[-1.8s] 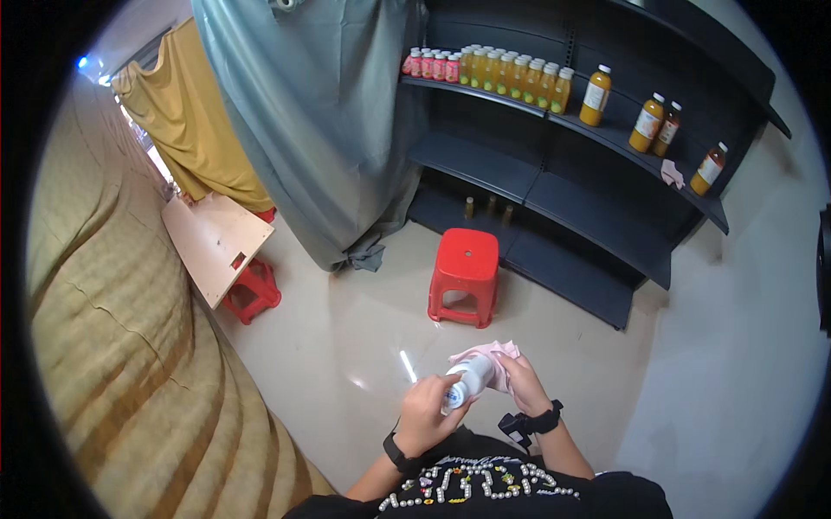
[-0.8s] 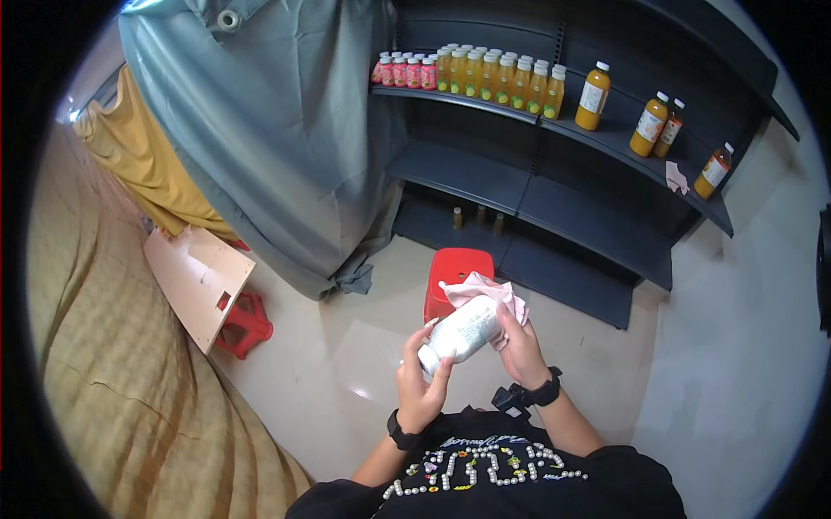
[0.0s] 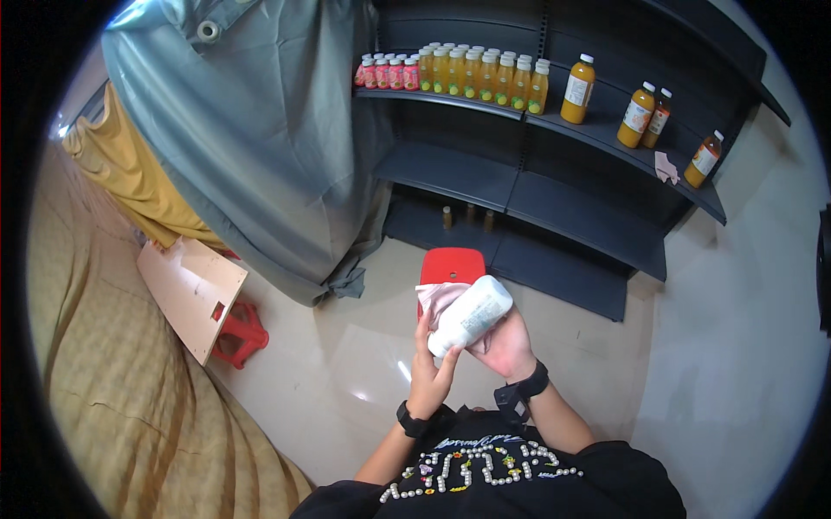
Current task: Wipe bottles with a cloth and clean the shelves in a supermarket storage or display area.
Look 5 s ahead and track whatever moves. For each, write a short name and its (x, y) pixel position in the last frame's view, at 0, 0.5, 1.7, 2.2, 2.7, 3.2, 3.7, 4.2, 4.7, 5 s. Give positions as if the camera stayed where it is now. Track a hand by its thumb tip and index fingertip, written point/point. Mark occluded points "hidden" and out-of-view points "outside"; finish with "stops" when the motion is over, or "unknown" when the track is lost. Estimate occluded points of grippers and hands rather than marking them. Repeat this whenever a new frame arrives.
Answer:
white drink bottle with teal label: (471, 315) (490, 309) (507, 300) (396, 342) (354, 420) (442, 439) outside hidden hidden hidden
pink cleaning cloth: (441, 301) (505, 274) (493, 282) (361, 329) (317, 409) (413, 453) outside hidden hidden hidden
left hand: (457, 347)/(423, 311) (475, 340)/(450, 300) (498, 337)/(470, 297) (404, 383)/(365, 351) (374, 447)/(327, 440) (469, 469)/(422, 466) outside outside unknown
right hand: (502, 291)/(469, 285) (544, 280)/(516, 268) (542, 285)/(511, 276) (419, 321)/(389, 313) (368, 372)/(336, 384) (450, 397)/(421, 421) outside unknown

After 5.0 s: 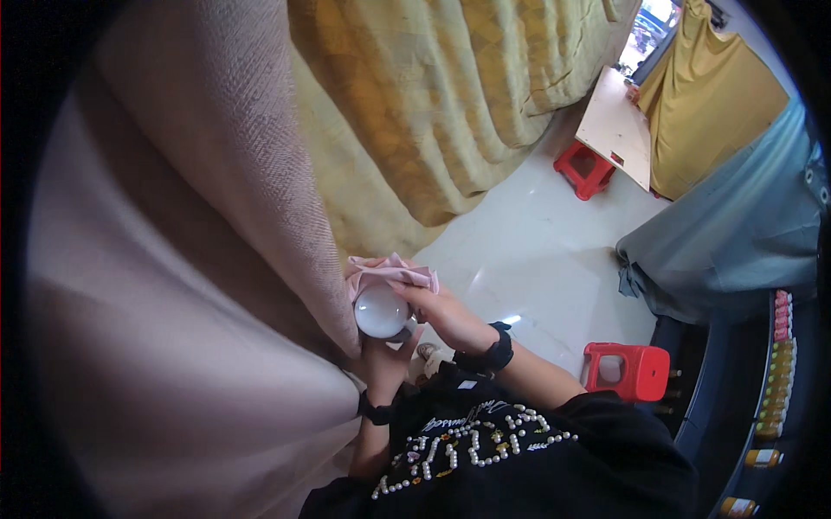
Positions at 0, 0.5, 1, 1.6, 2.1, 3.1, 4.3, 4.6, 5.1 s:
white drink bottle with teal label: (384, 313) (309, 298) (229, 311) (181, 287) (134, 362) (191, 122) (227, 54) (230, 55) (225, 59)
pink cleaning cloth: (392, 274) (315, 225) (273, 198) (271, 113) (301, 90) (192, 113) (227, 50) (224, 58) (222, 58)
tan striped curtain: (428, 104) (428, 104) (331, 135) (353, 99) (433, 196) (252, 9) stops
left hand: (422, 336)/(396, 316) (341, 287)/(315, 275) (259, 287)/(252, 291) (209, 273)/(201, 278) (153, 348)/(149, 350) (191, 135)/(183, 128) (220, 62)/(219, 65) stops
right hand: (396, 285)/(378, 265) (321, 233)/(300, 226) (280, 200)/(260, 194) (278, 116)/(267, 129) (308, 81)/(297, 78) (201, 105)/(194, 112) (235, 46)/(229, 48) (235, 51)/(229, 53) (231, 51)/(225, 54)

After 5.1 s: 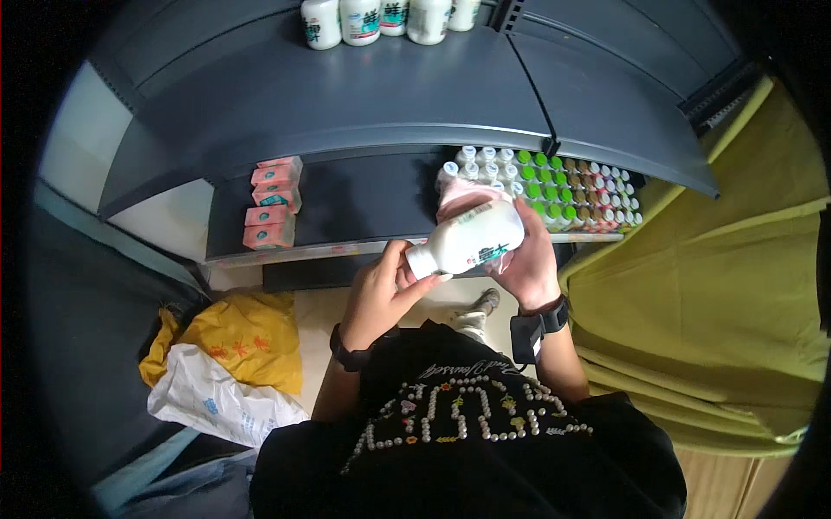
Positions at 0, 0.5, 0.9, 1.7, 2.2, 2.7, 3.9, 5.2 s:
white drink bottle with teal label: (470, 239) (484, 221) (484, 223) (507, 243) (539, 265) (569, 256) hidden hidden
pink cleaning cloth: (465, 199) (447, 200) (472, 185) (481, 218) (522, 232) (563, 233) (612, 212) (607, 230)
left hand: (434, 276)/(418, 241) (457, 266)/(438, 249) (453, 263)/(434, 229) (473, 270)/(464, 260) (510, 259)/(496, 270) (549, 272)/(542, 245) (486, 112)/(468, 112) (484, 133)/(468, 123)
right hand: (519, 201)/(488, 193) (510, 199)/(479, 198) (525, 192)/(497, 185) (542, 223)/(517, 217) (569, 257)/(545, 242) (582, 266)/(573, 241) (623, 225)/(620, 214) (619, 242)/(615, 231)

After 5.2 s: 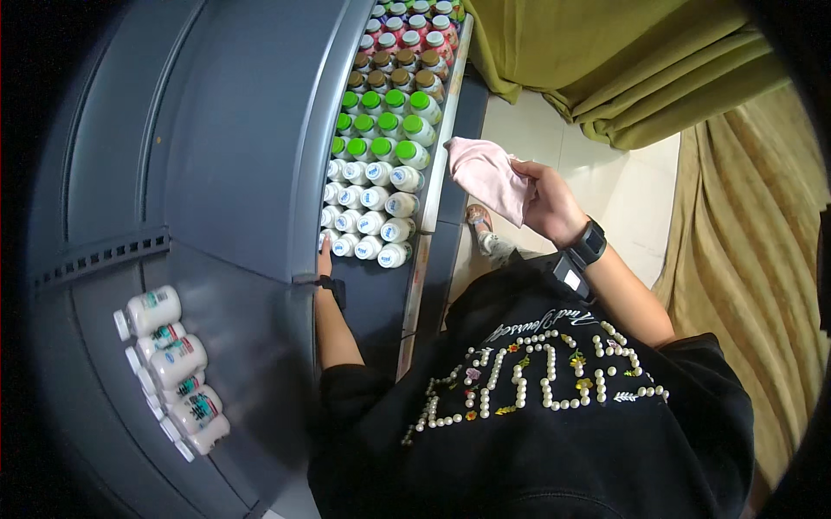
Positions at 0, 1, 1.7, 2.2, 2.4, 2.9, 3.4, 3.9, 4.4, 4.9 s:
pink cleaning cloth: (491, 179) (353, 514) (297, 503) (283, 463) (278, 457) (265, 487) (291, 498) (286, 497) (297, 507) (297, 495)
white drink bottle with teal label: (174, 363) (174, 363) (174, 363) (192, 368) (194, 372) (271, 402) (284, 396) (286, 390) (289, 399) (287, 406)
left hand: (327, 236)/(313, 244) outside (203, 473)/(175, 467) (176, 435)/(162, 432) (180, 446)/(165, 444) (253, 499)/(224, 486) (294, 487)/(247, 460) (324, 481)/(290, 448) (326, 484)/(297, 452) (307, 502)/(268, 471)
right hand: (515, 165)/(495, 161) outside/(344, 500) (316, 518)/(292, 495) (301, 470)/(287, 458) (294, 464)/(278, 450) (282, 506)/(249, 468) (288, 518)/(254, 474) (292, 513)/(257, 475) outside/(262, 480) outside/(258, 474)

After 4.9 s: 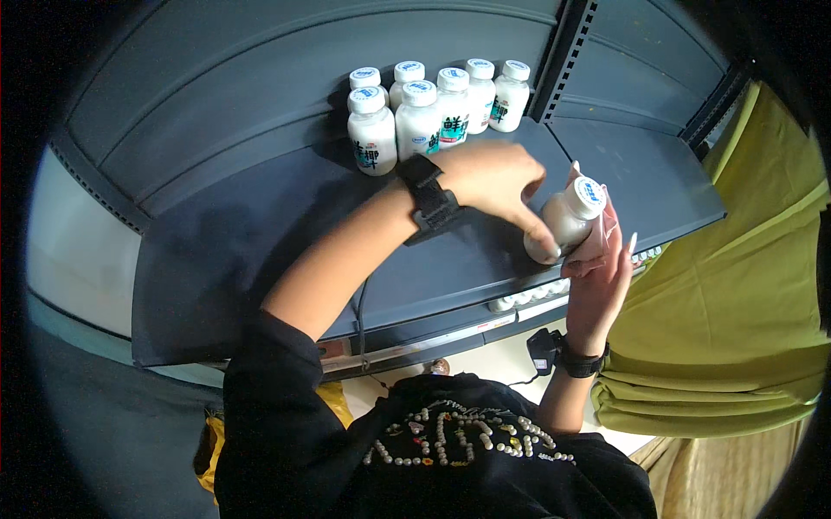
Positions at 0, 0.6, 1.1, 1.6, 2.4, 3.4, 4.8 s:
pink cleaning cloth: (595, 240) (589, 238) (575, 250) (594, 232) (576, 236) (567, 244) (560, 243)
white drink bottle with teal label: (565, 221) (555, 232) (555, 231) (553, 233) (547, 231) (543, 235) (523, 233)
left hand: (542, 251)/(514, 196) (581, 217)/(575, 189) (579, 216)/(581, 194) (573, 217)/(582, 194) (565, 210)/(569, 193) (574, 211)/(568, 195) (548, 218)/(544, 194)
right hand: (630, 242)/(608, 201) (631, 220)/(596, 188) (597, 227)/(569, 232) (629, 222)/(599, 193) (593, 237)/(584, 203) (591, 223)/(566, 208) (599, 227)/(569, 192)

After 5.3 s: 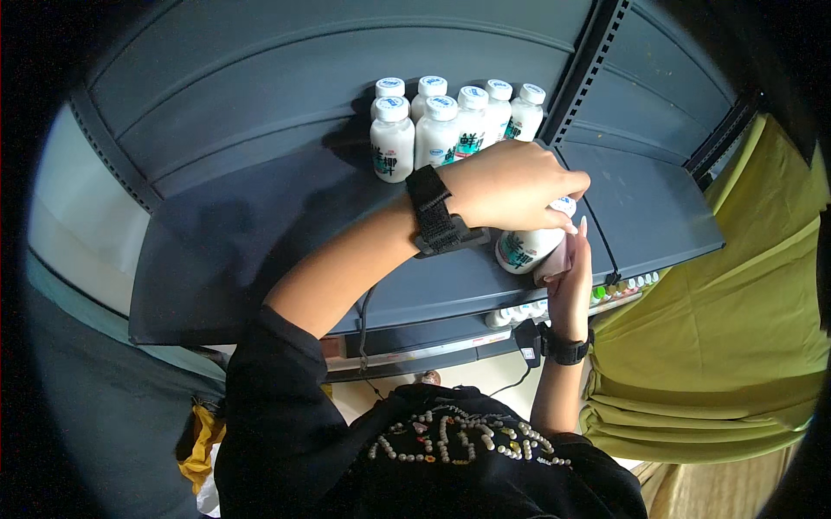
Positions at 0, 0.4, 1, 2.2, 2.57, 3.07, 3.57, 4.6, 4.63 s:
pink cleaning cloth: (557, 259) (572, 243) (572, 263) (576, 255) (567, 260) (554, 254) (543, 240) (604, 198) (605, 197)
white drink bottle with teal label: (532, 239) (531, 239) (536, 250) (546, 244) (544, 243) (568, 210) (557, 195) stops
left hand: (567, 226)/(562, 195) (553, 228)/(563, 200) (542, 243)/(571, 224) (552, 238)/(585, 220) (562, 228)/(580, 209) (590, 207)/(596, 171) (564, 190)/(571, 153) (580, 189)/(572, 152) (578, 193)/(572, 158)
right hand: (587, 228)/(563, 210) (614, 220)/(574, 193) (609, 232)/(565, 213) (602, 226)/(573, 205) (586, 226)/(567, 209) (589, 217)/(557, 203) (573, 209)/(558, 199) (633, 214)/(627, 190) (632, 214)/(626, 190)

